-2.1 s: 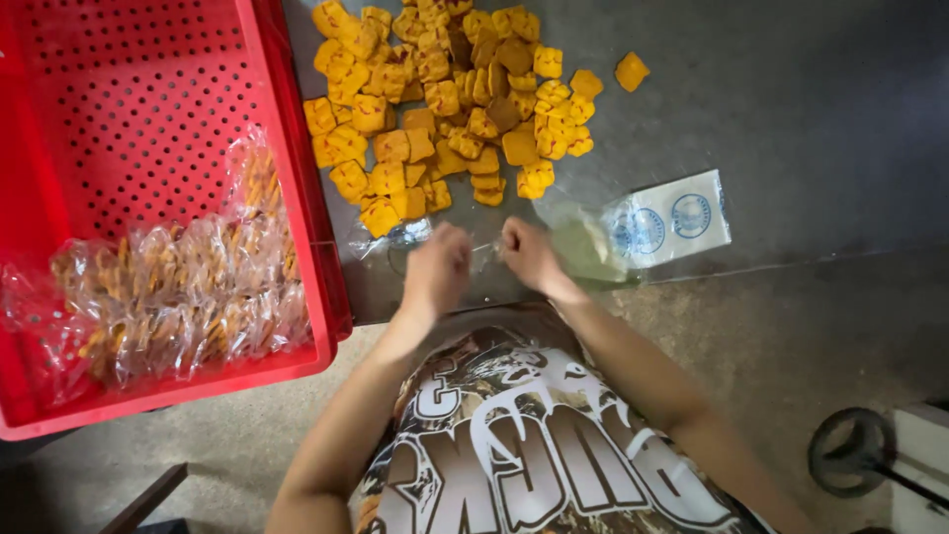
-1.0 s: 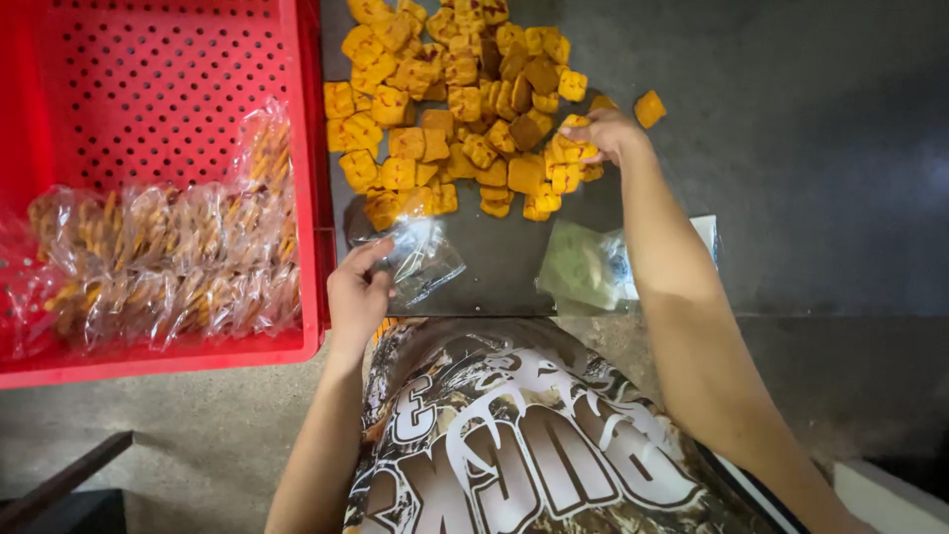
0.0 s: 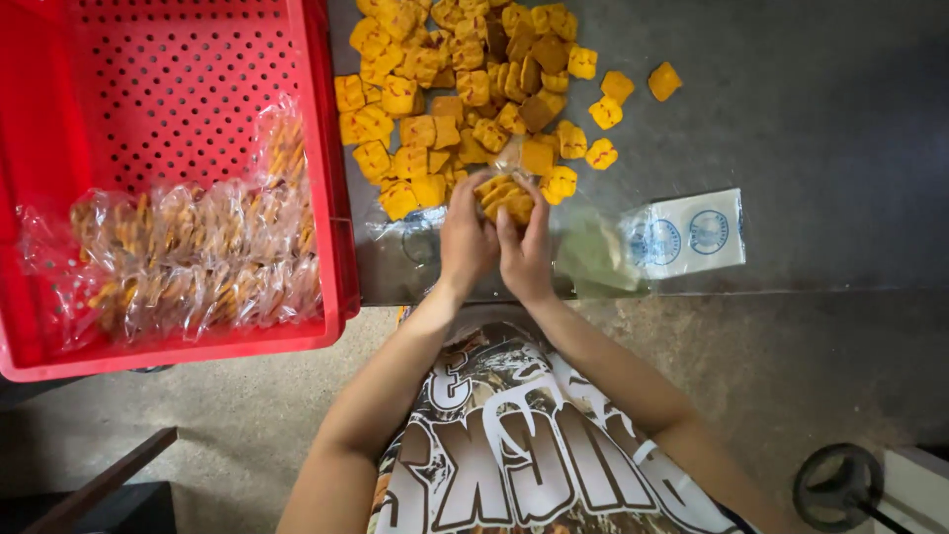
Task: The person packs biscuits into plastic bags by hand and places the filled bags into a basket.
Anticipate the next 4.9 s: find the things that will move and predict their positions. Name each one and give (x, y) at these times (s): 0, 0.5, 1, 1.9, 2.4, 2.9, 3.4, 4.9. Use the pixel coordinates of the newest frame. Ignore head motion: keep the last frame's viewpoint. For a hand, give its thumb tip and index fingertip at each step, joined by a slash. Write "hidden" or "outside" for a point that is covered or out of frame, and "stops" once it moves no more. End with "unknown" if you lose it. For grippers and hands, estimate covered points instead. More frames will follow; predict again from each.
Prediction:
clear plastic bag: (507, 178) (493, 194) (483, 218) (494, 240) (205, 59) (268, 137) (292, 127) (292, 127)
clear plastic bag: hidden hidden hidden hidden hidden (579, 236) (583, 226) (424, 198)
handful of yellow square biscuits: (504, 197) (495, 217) (479, 219) (490, 254) (220, 56) (275, 147) hidden (291, 139)
left hand: (485, 218)/(481, 178) (472, 232)/(477, 181) (478, 242)/(468, 175) (479, 243)/(476, 212) (230, 95)/(221, 97) (261, 157)/(248, 145) (328, 168)/(305, 145) (394, 224)/(406, 195)
right hand: (506, 212)/(525, 179) (484, 234)/(496, 202) (505, 247)/(502, 210) (501, 241)/(492, 232) (565, 230)/(565, 217) (584, 250)/(596, 250) (568, 243)/(574, 252) (526, 178)/(540, 129)

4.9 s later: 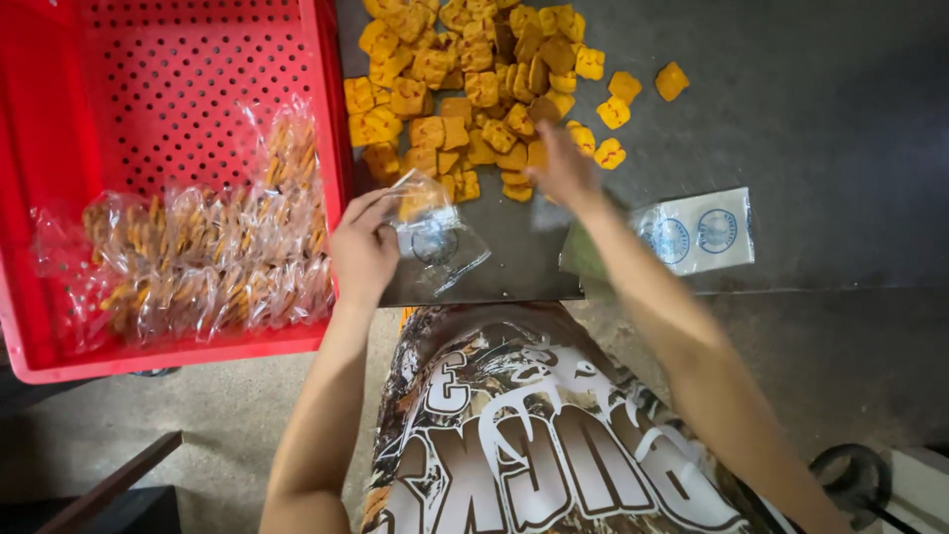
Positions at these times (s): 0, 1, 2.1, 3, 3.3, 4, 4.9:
clear plastic bag: (417, 203) (405, 175) (486, 237) (516, 189) (506, 205) (519, 221) (505, 198)
handful of yellow square biscuits: (534, 159) (516, 162) (533, 192) (517, 211) (515, 215) (518, 227) (495, 207)
left hand: (386, 229)/(398, 200) (360, 214)/(369, 186) (465, 244)/(473, 219) (497, 228)/(490, 178) (503, 258)/(518, 200) (496, 219)/(480, 197) (494, 227)/(497, 205)
right hand: (523, 181)/(537, 132) (511, 157)/(536, 140) (536, 204)/(559, 177) (515, 226)/(533, 196) (514, 230)/(537, 198) (548, 207)/(573, 229) (536, 216)/(527, 209)

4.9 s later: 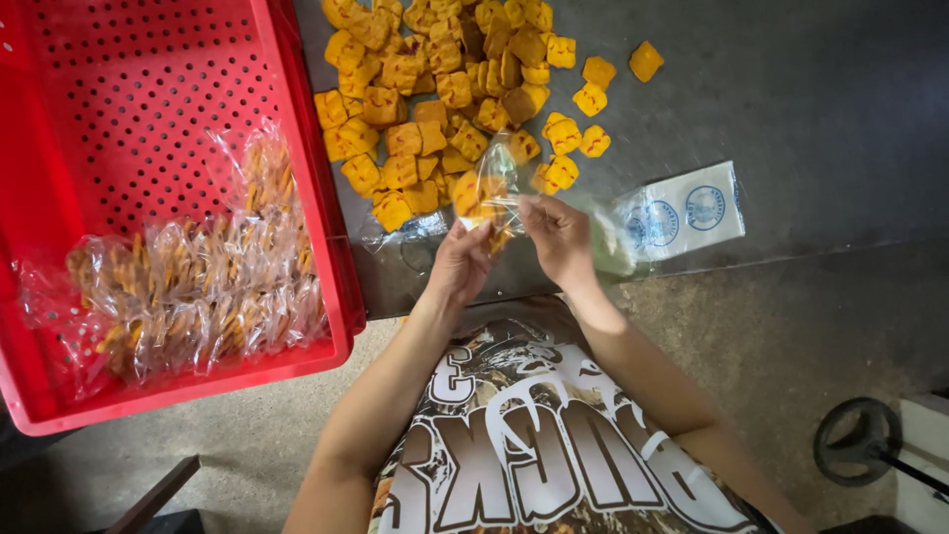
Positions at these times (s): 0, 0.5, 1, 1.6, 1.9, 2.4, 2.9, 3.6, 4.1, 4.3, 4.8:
clear plastic bag: (491, 193) (492, 203) (501, 231) (208, 118) (258, 167) (239, 161) stops
clear plastic bag: hidden hidden hidden hidden hidden (588, 231) (578, 227) (549, 219) (504, 236) (494, 233) (526, 257)
handful of yellow square biscuits: (482, 203) (486, 211) (501, 232) (205, 110) (262, 164) (241, 168) stops
left hand: (483, 223)/(484, 201) (502, 238)/(505, 202) (501, 250)/(477, 196) (209, 136)/(200, 139) (265, 172)/(249, 151) (253, 176)/(184, 136) (476, 233)/(471, 199) (503, 244)/(496, 235) (497, 254)/(485, 255) (482, 250)/(473, 259) (523, 265)/(514, 266)
right hand: (522, 208)/(514, 202) (536, 206)/(558, 226) (522, 217)/(555, 228) (592, 208)/(605, 196) (606, 219)/(611, 212) (588, 228)/(602, 234) (581, 217)/(588, 226) (542, 223)/(549, 231) (513, 229)/(529, 230) (511, 228)/(533, 227) (529, 255)/(537, 261)

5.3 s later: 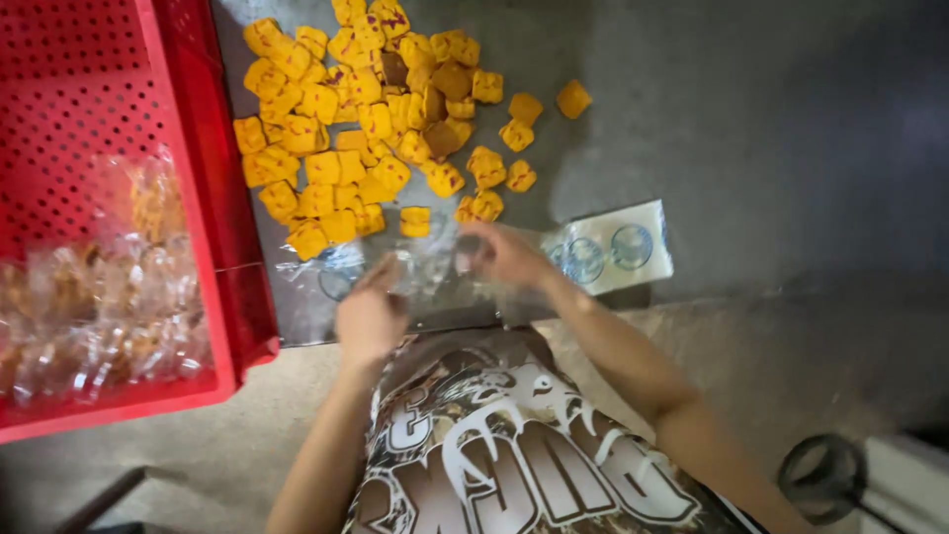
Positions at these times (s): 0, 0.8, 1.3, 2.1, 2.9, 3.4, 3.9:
clear plastic bag: (426, 264) (389, 229) (389, 265) (372, 299) (351, 291) (359, 311) (186, 239)
handful of yellow square biscuits: hidden (562, 71) (476, 146) (383, 309) (354, 292) (370, 317) (201, 226)
left hand: (395, 300)/(402, 268) (368, 286)/(366, 254) (364, 308)/(368, 275) (399, 312)/(397, 268) (385, 303)/(384, 247) (407, 314)/(410, 280) (230, 252)/(222, 239)
right hand: (474, 257)/(472, 227) (558, 99)/(573, 66) (484, 171)/(479, 137) (387, 311)/(410, 278) (402, 332)/(400, 299) (409, 279)/(435, 285) (427, 286)/(442, 256)

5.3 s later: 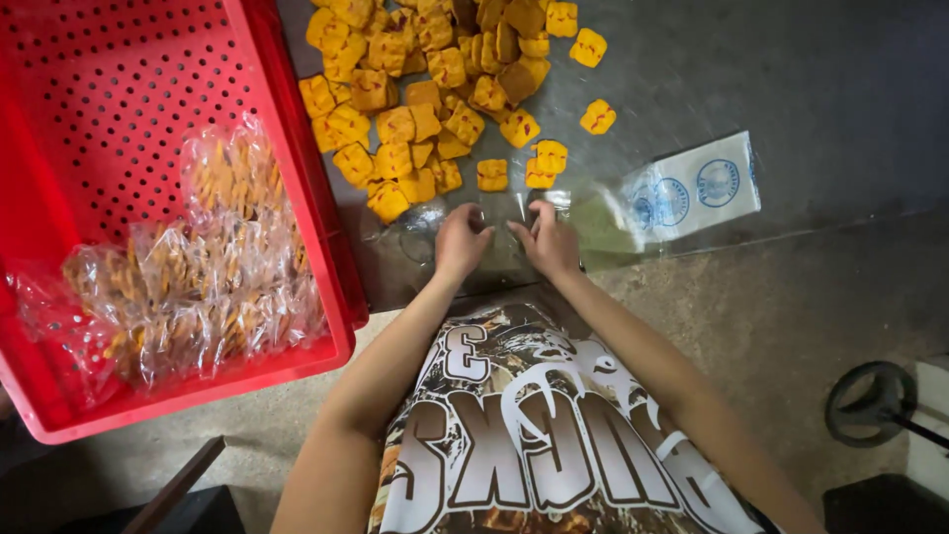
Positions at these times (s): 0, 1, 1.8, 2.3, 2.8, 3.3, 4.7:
clear plastic bag: (504, 237) (522, 206) (426, 124) (408, 104) (413, 111) (495, 178) (516, 183)
handful of yellow square biscuits: (546, 163) (546, 163) (560, 171) (612, 135) (533, 137) (535, 158) (515, 193)
left hand: (492, 231)/(476, 210) (491, 226)/(501, 222) (398, 156)/(396, 114) (387, 146)/(389, 122) (392, 154)/(382, 103) (482, 195)/(504, 163) (518, 246)/(545, 194)
right hand: (513, 226)/(535, 209) (544, 193)/(553, 187) (552, 192)/(571, 151) (603, 141)/(624, 113) (522, 151)/(549, 115) (537, 177)/(563, 144) (524, 217)/(548, 186)

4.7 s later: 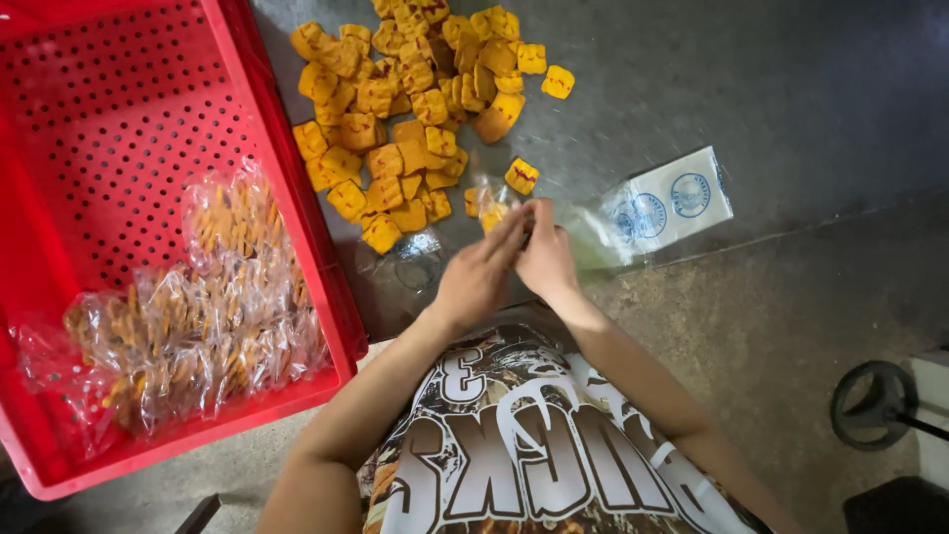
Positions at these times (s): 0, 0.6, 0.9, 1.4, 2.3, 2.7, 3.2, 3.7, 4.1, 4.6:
clear plastic bag: (495, 208) (494, 209) (511, 189) (500, 216) (492, 231) (374, 189) (204, 222) (197, 207) (201, 219) (201, 219)
clear plastic bag: hidden hidden hidden hidden hidden hidden hidden (572, 236) (569, 223) (517, 251)
handful of yellow square biscuits: (495, 218) (495, 214) (497, 209) (481, 221) (490, 246) (379, 185) (211, 226) (209, 213) (200, 226) (200, 226)
left hand: (503, 268)/(523, 217) (485, 223)/(475, 182) (474, 213)/(491, 194) (477, 215)/(475, 184) (484, 211)/(466, 180) (353, 213)/(348, 186) (207, 232)/(176, 214) (187, 226)/(147, 208) (431, 217)/(414, 184) (490, 237)/(497, 246)
right hand: (507, 239)/(527, 208) (523, 223)/(524, 221) (541, 198)/(545, 219) (539, 211)/(550, 231) (514, 225)/(511, 223) (565, 208)/(568, 195) (560, 244)/(565, 233) (566, 231)/(583, 239) (555, 225)/(570, 226) (529, 238)/(532, 252)

